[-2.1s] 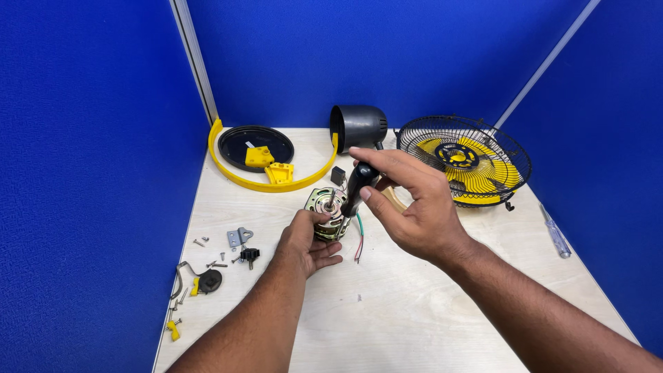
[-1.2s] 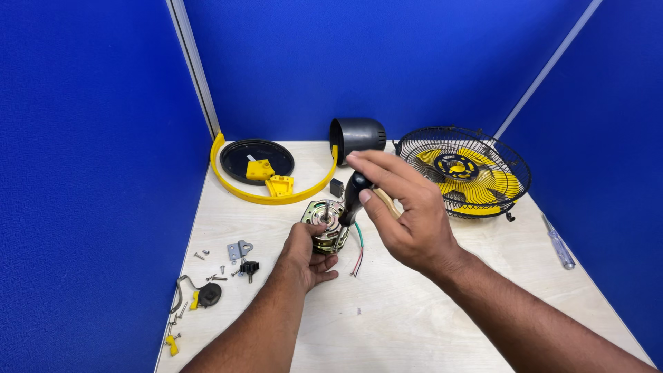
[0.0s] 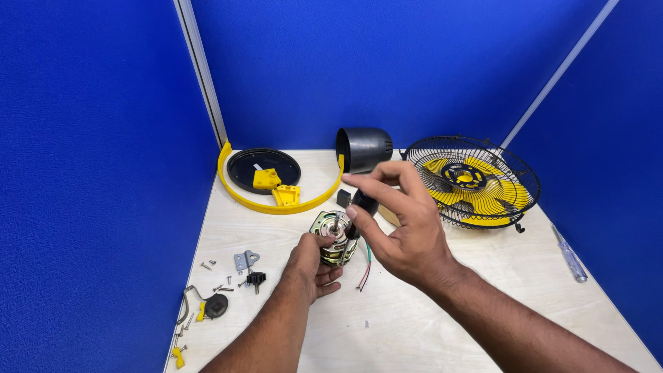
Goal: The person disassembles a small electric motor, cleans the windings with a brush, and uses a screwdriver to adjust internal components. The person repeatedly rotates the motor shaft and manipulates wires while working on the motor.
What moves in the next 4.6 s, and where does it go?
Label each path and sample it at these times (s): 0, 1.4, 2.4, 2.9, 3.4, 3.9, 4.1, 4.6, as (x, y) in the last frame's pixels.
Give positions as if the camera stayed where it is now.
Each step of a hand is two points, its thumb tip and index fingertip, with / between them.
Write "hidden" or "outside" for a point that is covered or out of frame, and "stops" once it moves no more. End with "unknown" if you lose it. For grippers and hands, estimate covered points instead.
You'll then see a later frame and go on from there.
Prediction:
black-handled screwdriver: (358, 214) (353, 220) (358, 216) (355, 222) (368, 214) (371, 218) (365, 219) (364, 213)
right hand: (348, 209)/(344, 175) (333, 227)/(332, 198) (343, 219)/(339, 186) (336, 232)/(336, 195) (359, 210)/(353, 179) (364, 211)/(359, 177) (365, 216)/(353, 164) (357, 214)/(349, 168)

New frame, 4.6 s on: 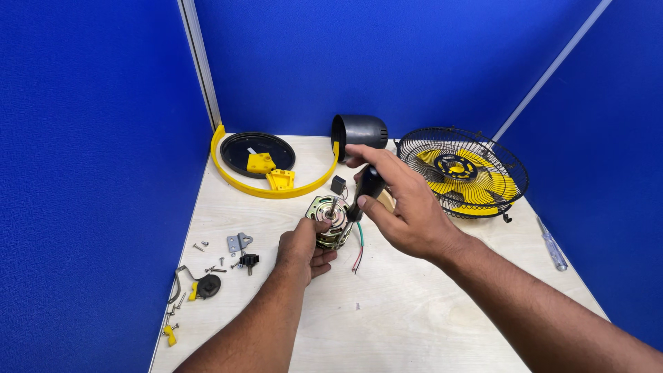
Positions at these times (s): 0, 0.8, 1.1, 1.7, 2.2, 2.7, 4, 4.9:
right hand: (355, 195)/(350, 148) (355, 200)/(349, 160) (373, 208)/(345, 153) (359, 198)/(355, 168) (354, 199)/(351, 174) (350, 202)/(352, 171) (351, 195)/(336, 162) (358, 191)/(352, 167)

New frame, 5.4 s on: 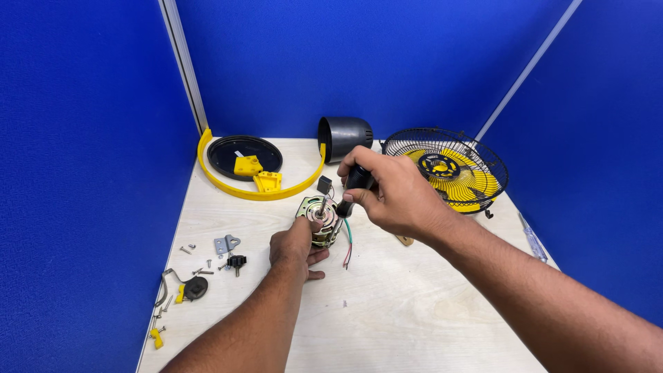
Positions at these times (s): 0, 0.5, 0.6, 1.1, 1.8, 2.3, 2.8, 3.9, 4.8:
small metal electric motor: (319, 221) (319, 221) (320, 222) (319, 220) (321, 221) (320, 221) (321, 221) (319, 224) (315, 247)
black-handled screwdriver: (353, 189) (358, 193) (357, 193) (354, 189) (367, 190) (362, 190) (379, 197) hidden hidden
left hand: (319, 225)/(318, 235) (319, 225)/(320, 235) (320, 225)/(320, 235) (318, 225)/(321, 235) (321, 221)/(318, 237) (322, 224)/(323, 235) (322, 223)/(321, 233) (259, 266)/(262, 264) (224, 293)/(202, 272)
right hand: (344, 193)/(345, 177) (356, 201)/(358, 171) (352, 201)/(349, 175) (348, 196)/(353, 170) (361, 203)/(358, 176) (357, 202)/(362, 181) (384, 193)/(399, 179) (324, 255)/(349, 204) (326, 274)/(326, 221)

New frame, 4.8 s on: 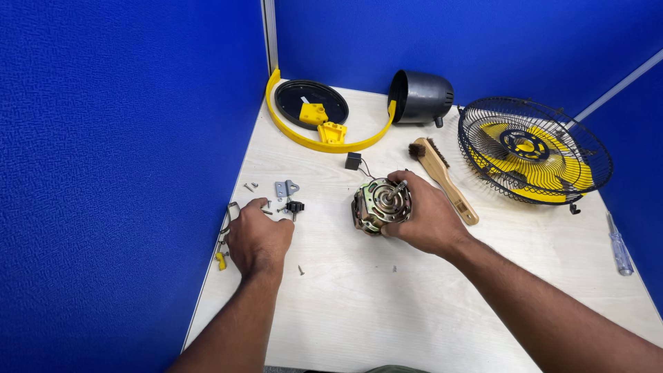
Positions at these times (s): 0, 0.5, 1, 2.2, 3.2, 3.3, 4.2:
left hand: (282, 231)/(264, 207) (274, 222)/(270, 214) (328, 206)/(328, 208) (352, 226)/(363, 222) (355, 224)/(365, 225) (353, 224)/(364, 225) (281, 213)/(274, 204)
right hand: (386, 234)/(393, 181) (385, 232)/(397, 181) (403, 211)/(428, 176) (380, 226)/(381, 216) (376, 235)/(372, 222) (376, 233)/(371, 219) (384, 253)/(365, 225)

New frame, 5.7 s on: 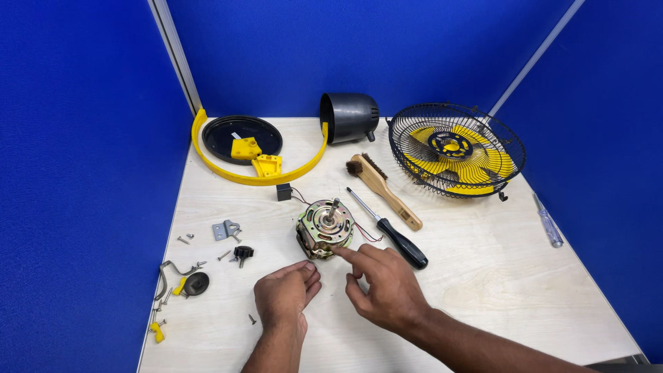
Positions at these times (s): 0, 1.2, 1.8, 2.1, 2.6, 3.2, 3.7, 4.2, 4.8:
black-handled screwdriver: (390, 230) (390, 230) (390, 230) (390, 230) (390, 230) (387, 217) (383, 167) (345, 190) (334, 195)
left hand: (309, 266)/(309, 265) (312, 259)/(306, 262) (305, 233)/(310, 252) (317, 229)/(313, 255) (309, 225)/(298, 253) (310, 226)/(308, 251) (312, 227)/(306, 246) stops
right hand: (351, 281)/(335, 249) (356, 261)/(346, 224) (358, 264)/(344, 219) (357, 264)/(346, 224) (357, 250)/(349, 219) (398, 243)/(405, 219) (390, 155)/(402, 113) (340, 194)/(341, 144) (330, 206)/(322, 149)

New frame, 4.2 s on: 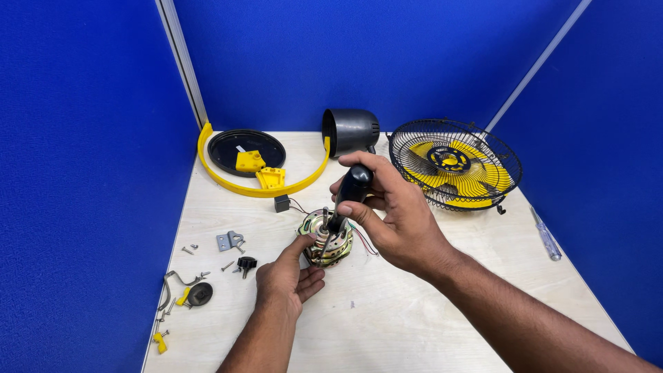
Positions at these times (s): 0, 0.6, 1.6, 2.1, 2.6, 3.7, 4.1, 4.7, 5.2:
black-handled screwdriver: (345, 203) (334, 208) (330, 204) (332, 201) (323, 206) (321, 214) (329, 208) (329, 212) (333, 213)
right hand: (341, 207)/(342, 160) (331, 218)/(323, 164) (322, 209)/(318, 169) (321, 205)/(320, 164) (311, 211)/(304, 172) (333, 214)/(308, 180) (345, 204)/(316, 166) (342, 208)/(314, 176) (338, 208)/(312, 166)

